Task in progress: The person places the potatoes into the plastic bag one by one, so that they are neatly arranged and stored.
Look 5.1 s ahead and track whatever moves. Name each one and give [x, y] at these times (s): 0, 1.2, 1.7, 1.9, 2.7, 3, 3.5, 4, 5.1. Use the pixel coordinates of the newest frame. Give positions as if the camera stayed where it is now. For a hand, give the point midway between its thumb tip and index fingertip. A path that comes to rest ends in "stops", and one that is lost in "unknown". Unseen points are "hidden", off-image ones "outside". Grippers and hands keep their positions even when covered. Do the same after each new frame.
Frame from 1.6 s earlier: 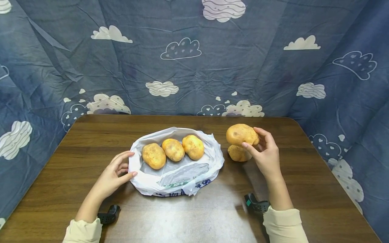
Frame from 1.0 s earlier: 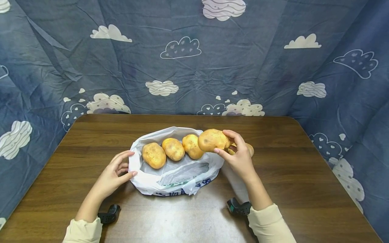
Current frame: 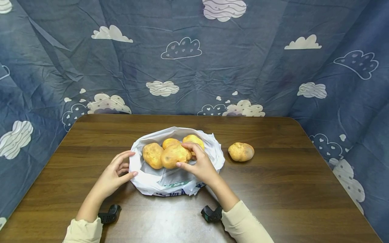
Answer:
large yellow potato: [176, 156] [166, 168] [165, 173] stops
right hand: [186, 154] [177, 161] [176, 164] [176, 165] [182, 157] [190, 149] [207, 142] [224, 137] [256, 141]

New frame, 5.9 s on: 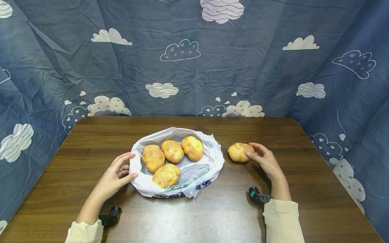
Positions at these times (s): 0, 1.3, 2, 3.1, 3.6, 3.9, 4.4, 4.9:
yellow potato with a grayish patch: [241, 153] [218, 146] [198, 159] [193, 169] stops
right hand: [253, 147] [231, 142] [210, 154] [205, 163] [206, 162] [206, 160] [210, 151] [219, 144]

